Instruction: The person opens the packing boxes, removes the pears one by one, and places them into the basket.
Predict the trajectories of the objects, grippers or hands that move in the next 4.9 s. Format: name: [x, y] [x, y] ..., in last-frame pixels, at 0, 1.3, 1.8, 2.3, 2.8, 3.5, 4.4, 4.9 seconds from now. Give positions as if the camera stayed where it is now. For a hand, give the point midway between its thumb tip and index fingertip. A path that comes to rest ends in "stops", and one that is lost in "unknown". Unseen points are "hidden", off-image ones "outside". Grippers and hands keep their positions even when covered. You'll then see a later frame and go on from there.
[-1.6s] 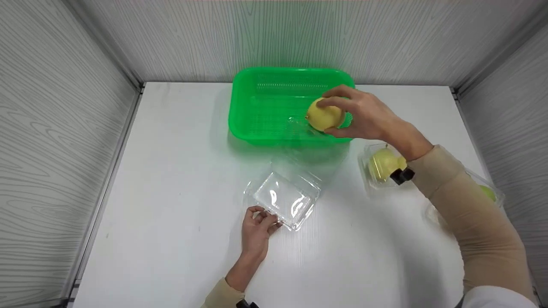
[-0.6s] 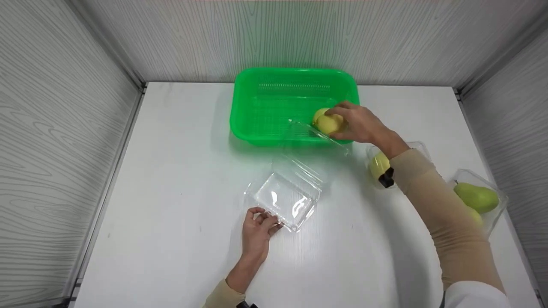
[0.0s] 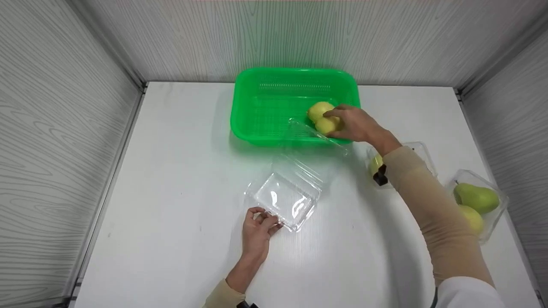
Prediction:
clear plastic clamshell box: [294, 178] [294, 178] [294, 178] [293, 179] [293, 179] [289, 178] [270, 175] [258, 175]
left hand: [268, 209] [269, 209] [269, 208] [269, 208] [268, 209] [267, 208] [232, 199] [212, 184]
right hand: [322, 123] [323, 121] [330, 122] [339, 135] [333, 162] [322, 175] [301, 164] [289, 161]

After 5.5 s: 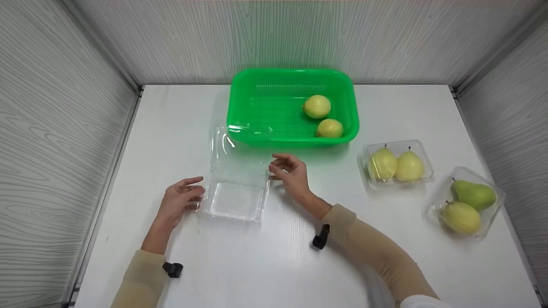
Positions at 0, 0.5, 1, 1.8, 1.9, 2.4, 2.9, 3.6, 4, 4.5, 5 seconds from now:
clear plastic clamshell box: [238, 176] [221, 176] [207, 175] [193, 172] [192, 171] [193, 171] [192, 164] [191, 155] [192, 147] stops
left hand: [201, 180] [187, 182] [172, 182] [157, 181] [157, 180] [156, 175] [156, 167] [156, 157] [157, 148] [155, 142] [159, 138]
right hand: [268, 158] [251, 155] [236, 152] [220, 149] [220, 150] [222, 162] [217, 180] [214, 167] [215, 158] [216, 157] [236, 164]

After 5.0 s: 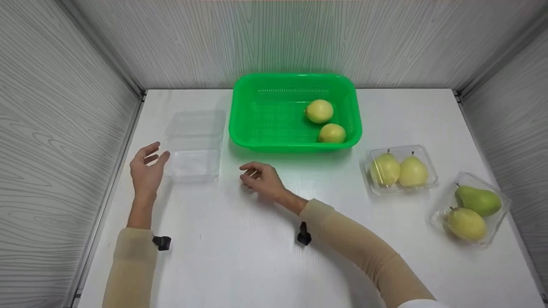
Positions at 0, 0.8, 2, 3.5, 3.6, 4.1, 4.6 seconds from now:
clear plastic clamshell box: [401, 169] [401, 169] [401, 169] [397, 172] [395, 171] [386, 176] [377, 180]
yellow pear with stem: [385, 169] [385, 169] [385, 169] [382, 171] [380, 171] [371, 175] [362, 178]
yellow pear with stem: [413, 171] [413, 171] [413, 171] [410, 170] [407, 171] [399, 175] [390, 180]
left hand: [161, 143] [254, 162] [339, 168] [363, 165] [361, 165] [352, 169] [342, 171]
right hand: [238, 169] [288, 194] [389, 182] [389, 184] [387, 185] [378, 189] [368, 192]

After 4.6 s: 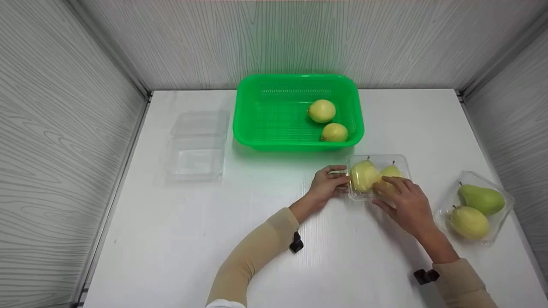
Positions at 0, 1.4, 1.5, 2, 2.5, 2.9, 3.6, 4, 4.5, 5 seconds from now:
clear plastic clamshell box: [379, 178] [339, 186] [335, 187] [323, 189] [314, 189] [311, 189] stops
yellow pear with stem: [364, 176] [325, 185] [322, 186] [309, 187] [300, 188] [297, 189] stops
yellow pear with stem: [391, 177] [353, 185] [349, 185] [337, 187] [327, 189] [324, 190] [325, 192] stops
left hand: [344, 169] [305, 179] [302, 180] [289, 181] [280, 182] [277, 182] [273, 190] [277, 203] [291, 213] [299, 210]
right hand: [370, 190] [330, 200] [327, 200] [314, 202] [305, 202] [302, 203] [321, 200] [334, 192] [338, 181] [335, 186]

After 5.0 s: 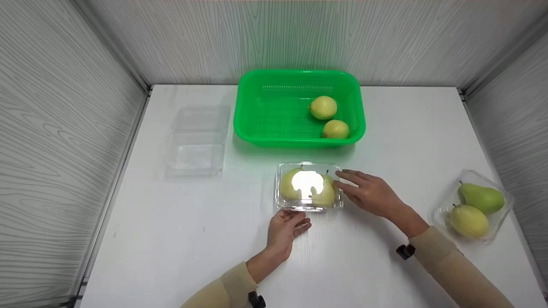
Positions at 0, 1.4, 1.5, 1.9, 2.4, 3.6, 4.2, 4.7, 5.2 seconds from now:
clear plastic clamshell box: [309, 187] [303, 184] [303, 184] [303, 184] [300, 183] stops
yellow pear with stem: [295, 184] [292, 176] [292, 176] [292, 175] [290, 173] stops
yellow pear with stem: [322, 191] [312, 194] [312, 194] [311, 194] [308, 192] stops
left hand: [299, 207] [287, 196] stops
right hand: [335, 183] [324, 195] [325, 197] [322, 204] [321, 201] stops

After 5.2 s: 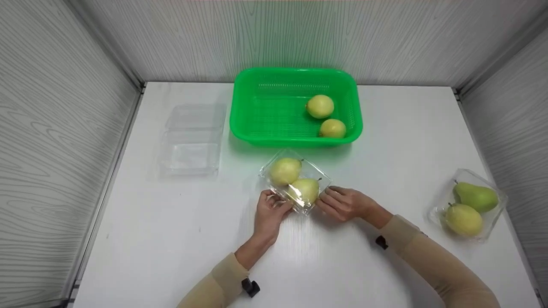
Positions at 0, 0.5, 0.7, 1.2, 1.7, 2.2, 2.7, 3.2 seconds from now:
clear plastic clamshell box: [295, 181] [300, 175] [296, 178] [301, 176] stops
yellow pear with stem: [285, 171] [289, 175] [278, 177] [280, 183] [279, 188] stops
yellow pear with stem: [303, 192] [308, 196] [301, 194] [304, 199] stops
left hand: [283, 193] [290, 199] [283, 197] [285, 202] [285, 208] [277, 205] [255, 183] [259, 174]
right hand: [315, 199] [321, 181] [325, 177] [336, 168] [341, 158] [344, 152] stops

